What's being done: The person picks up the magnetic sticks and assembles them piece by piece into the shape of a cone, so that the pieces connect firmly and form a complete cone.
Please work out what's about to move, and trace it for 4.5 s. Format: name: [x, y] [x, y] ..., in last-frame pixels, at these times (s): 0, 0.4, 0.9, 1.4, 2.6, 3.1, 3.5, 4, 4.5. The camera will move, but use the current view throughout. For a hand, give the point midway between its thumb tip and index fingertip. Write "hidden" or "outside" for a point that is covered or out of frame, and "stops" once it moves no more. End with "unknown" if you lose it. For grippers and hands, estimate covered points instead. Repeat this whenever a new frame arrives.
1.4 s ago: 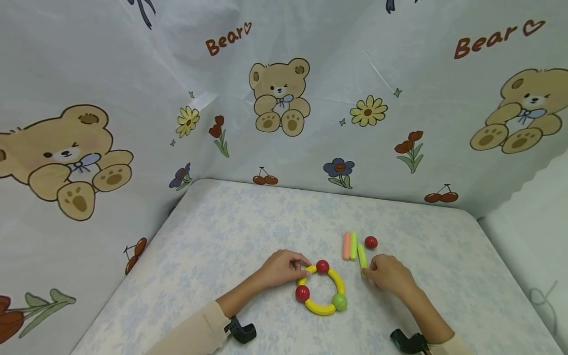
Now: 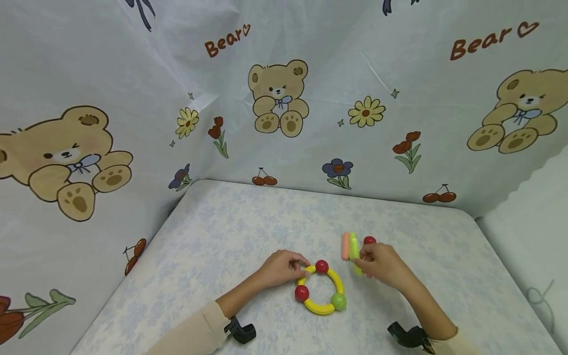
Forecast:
yellow magnetic ring with three balls: [320, 290] [321, 290] [320, 290] [321, 290] [321, 291] [318, 287] [315, 287] [311, 283] [309, 281]
lime green magnetic stick: [357, 259] [341, 248] [332, 250] [327, 254] [328, 256] [331, 256] [335, 261] [336, 271] [334, 274]
left hand: [314, 273] [315, 273] [315, 273] [315, 273] [313, 283] [307, 277] [303, 270] [304, 262] [299, 265]
right hand: [361, 266] [344, 257] [334, 260] [330, 264] [330, 270] [332, 272] [338, 275] [338, 284] [338, 287]

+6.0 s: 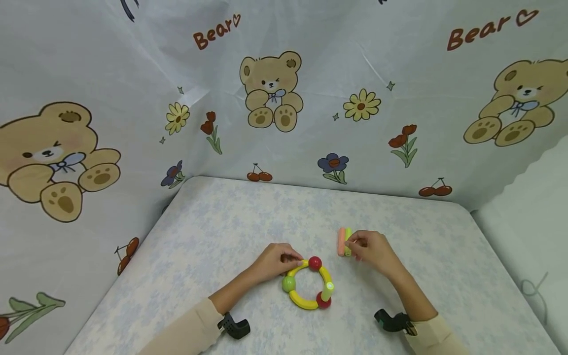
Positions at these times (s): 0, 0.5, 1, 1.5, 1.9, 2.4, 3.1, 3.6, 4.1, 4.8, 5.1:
yellow magnetic ring with three balls: [310, 285] [310, 285] [309, 285] [310, 285] [310, 285] [310, 285] [310, 285] [310, 285] [310, 286] [309, 276] [303, 274]
lime green magnetic stick: [328, 291] [328, 291] [328, 291] [328, 291] [328, 291] [328, 291] [328, 291] [328, 291] [328, 291] [313, 285] [294, 279]
lime green magnetic stick: [348, 242] [349, 242] [347, 241] [345, 241] [333, 238] [324, 241] [318, 250] [318, 250] [318, 250] [328, 249] [328, 258]
left hand: [306, 264] [307, 264] [307, 264] [307, 264] [307, 264] [307, 264] [307, 264] [305, 265] [301, 275] [296, 264] [295, 256]
right hand: [350, 248] [355, 244] [353, 251] [351, 249] [339, 247] [329, 251] [325, 259] [323, 264] [321, 266] [330, 266] [329, 272]

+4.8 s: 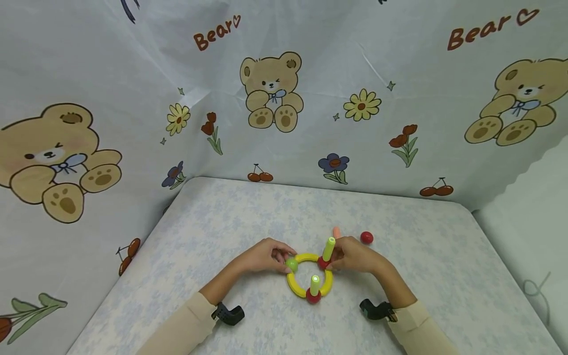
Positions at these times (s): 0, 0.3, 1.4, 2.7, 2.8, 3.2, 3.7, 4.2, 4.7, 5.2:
lime green magnetic stick: [314, 285] [295, 279] [288, 269] stops
lime green magnetic stick: [328, 249] [328, 258] [330, 282] stops
peach magnetic stick: [336, 234] [336, 234] [336, 239] [323, 237] [322, 236] [317, 238] [312, 244] stops
right hand: [330, 267] [330, 272] [339, 253] [327, 245] [325, 244] [321, 248] [316, 253] [322, 251] [348, 233] [373, 229]

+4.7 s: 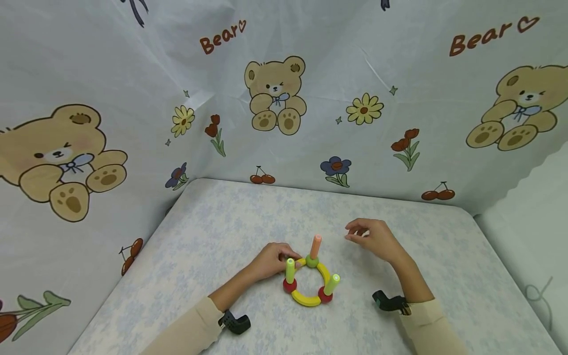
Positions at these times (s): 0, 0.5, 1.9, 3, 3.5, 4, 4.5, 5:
red magnetic ball: [368, 240] [368, 240] [357, 233] [331, 229] [320, 232] [321, 232] [319, 233] [316, 240]
right hand: [350, 235] [375, 232] [361, 235] [336, 231] [325, 234] [326, 235] [325, 236] [320, 243]

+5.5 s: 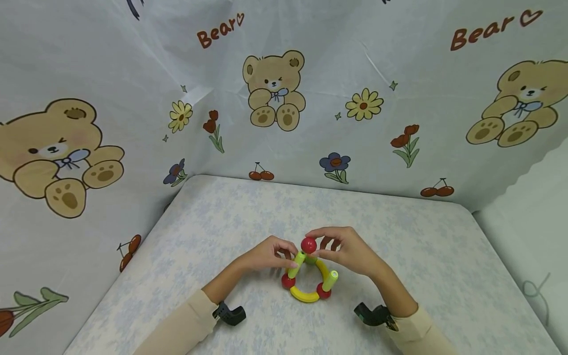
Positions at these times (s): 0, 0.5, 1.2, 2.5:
lime green magnetic stick: [330, 281] [330, 281] [330, 281] [320, 274]
left hand: [301, 265] [302, 261] [308, 246] [313, 254]
right hand: [314, 248] [317, 248] [340, 281] [319, 273]

